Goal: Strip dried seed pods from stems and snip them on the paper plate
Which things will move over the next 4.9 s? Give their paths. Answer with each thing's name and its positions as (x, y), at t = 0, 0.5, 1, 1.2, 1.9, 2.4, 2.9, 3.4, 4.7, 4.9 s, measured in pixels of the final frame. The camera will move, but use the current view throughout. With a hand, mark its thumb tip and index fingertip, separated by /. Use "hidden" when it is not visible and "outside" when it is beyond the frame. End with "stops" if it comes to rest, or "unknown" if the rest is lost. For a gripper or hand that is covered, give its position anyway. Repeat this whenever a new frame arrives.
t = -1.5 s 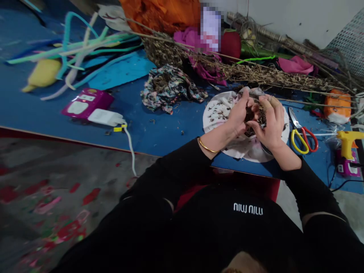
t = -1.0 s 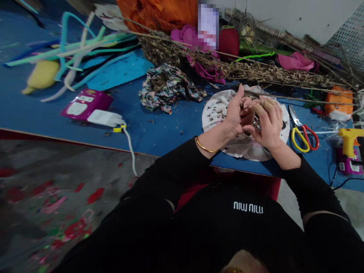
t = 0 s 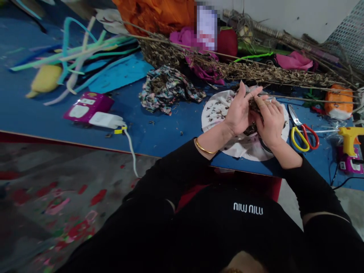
clump of dried seed pods: (253, 116) (251, 114) (251, 114) (249, 118) (248, 115) (226, 110) (234, 110) (241, 110) (231, 109) (230, 108)
left hand: (252, 81)/(267, 93) (232, 90)/(234, 82) (234, 101)/(234, 101) (250, 110)/(251, 111) (249, 102)/(252, 108) (230, 85)/(230, 98) (232, 88)/(232, 98) (245, 90)/(245, 96) (223, 76)/(229, 101) (225, 79)/(230, 97)
right hand: (254, 111)/(252, 96) (273, 97)/(271, 85) (264, 100)/(261, 90) (253, 109)/(253, 97) (246, 118)/(246, 104) (269, 110)/(267, 105) (250, 95)/(247, 93) (244, 105)/(243, 100) (271, 140)/(267, 118) (268, 139)/(266, 117)

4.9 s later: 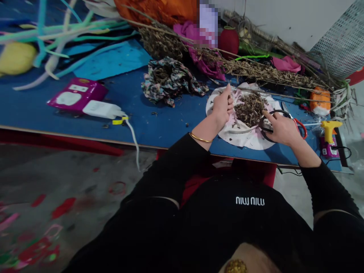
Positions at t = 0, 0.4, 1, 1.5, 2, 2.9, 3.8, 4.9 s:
large black scissors: (266, 124) (273, 124) (286, 97) (287, 102) (288, 104) (294, 101) (289, 101) (283, 102)
clump of dried seed pods: (233, 102) (233, 104) (238, 111) (242, 120) (240, 124) (248, 105) (238, 113) (243, 114)
left hand: (230, 75)/(232, 93) (234, 79)/(230, 95) (244, 118)/(238, 111) (253, 126)/(245, 122) (246, 131)/(247, 128) (255, 106)/(254, 103) (250, 103)/(248, 105) (253, 104)/(254, 106)
right hand: (265, 131)/(263, 112) (275, 131)/(273, 117) (284, 100)/(276, 96) (286, 102)/(273, 100) (284, 100)/(273, 102) (292, 97)/(279, 99) (285, 100)/(276, 101) (269, 108)/(271, 102)

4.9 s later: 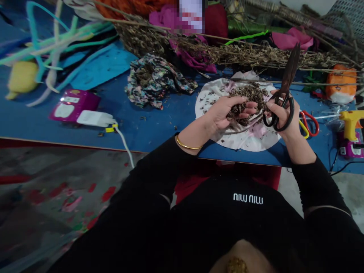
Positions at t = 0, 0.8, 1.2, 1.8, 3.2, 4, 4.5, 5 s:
large black scissors: (284, 93) (277, 97) (278, 98) (286, 96) outside (260, 111) (258, 115) (257, 114)
clump of dried seed pods: (239, 110) (247, 108) (248, 112) (246, 114) (246, 104) (243, 107) (243, 110) (243, 110)
left hand: (248, 97)/(250, 100) (266, 113)/(254, 113) (261, 117)/(254, 118) (262, 111)/(257, 112) (247, 82)/(236, 103) (250, 107)/(252, 104) (248, 113)/(254, 108) (247, 112)/(251, 112)
right hand: (266, 101)/(271, 93) (261, 104)/(263, 92) (257, 106)/(264, 97) (268, 99)/(275, 93) (363, 65)/outside (260, 124)/(260, 106) (260, 124)/(256, 116) (263, 123)/(257, 117)

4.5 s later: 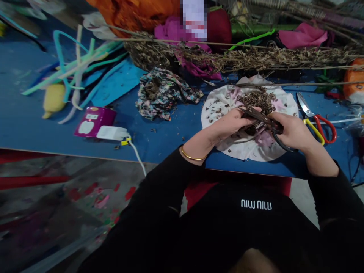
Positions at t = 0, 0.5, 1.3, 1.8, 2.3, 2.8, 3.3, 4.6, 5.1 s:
left hand: (256, 121)/(262, 114) (255, 119)/(259, 119) (253, 117)/(251, 90) (258, 110)/(252, 113) (258, 118)/(249, 122) (258, 121)/(250, 125) (255, 123)/(250, 124) (255, 115)/(247, 117) (255, 117)/(248, 120)

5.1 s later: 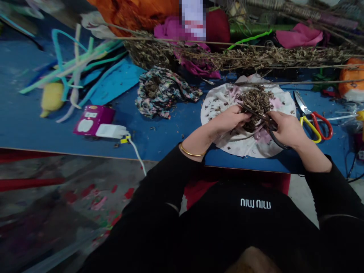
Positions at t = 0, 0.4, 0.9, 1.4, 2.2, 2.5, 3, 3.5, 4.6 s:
right hand: (267, 128)/(264, 118) (267, 128)/(263, 115) (266, 128)/(263, 116) (265, 124)/(264, 109) (266, 127)/(264, 115) (266, 126)/(264, 117) (266, 128)/(263, 118) stops

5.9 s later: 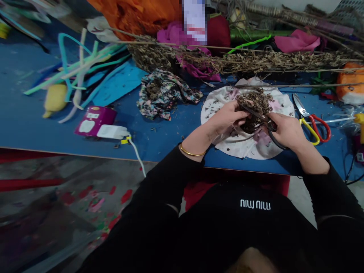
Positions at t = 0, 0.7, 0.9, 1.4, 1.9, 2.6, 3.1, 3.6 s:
left hand: (253, 114)/(249, 111) (252, 116)/(250, 120) (252, 118)/(249, 121) (252, 113)/(251, 117) (252, 117)/(242, 118) (251, 114)/(248, 117) (247, 106)/(243, 111) (249, 113)/(244, 116)
right hand: (265, 127)/(264, 119) (266, 128)/(264, 122) (263, 128)/(263, 119) (263, 123)/(265, 113) (259, 128)/(263, 117) (264, 127)/(265, 119) (261, 124)/(266, 110) (260, 127)/(266, 117)

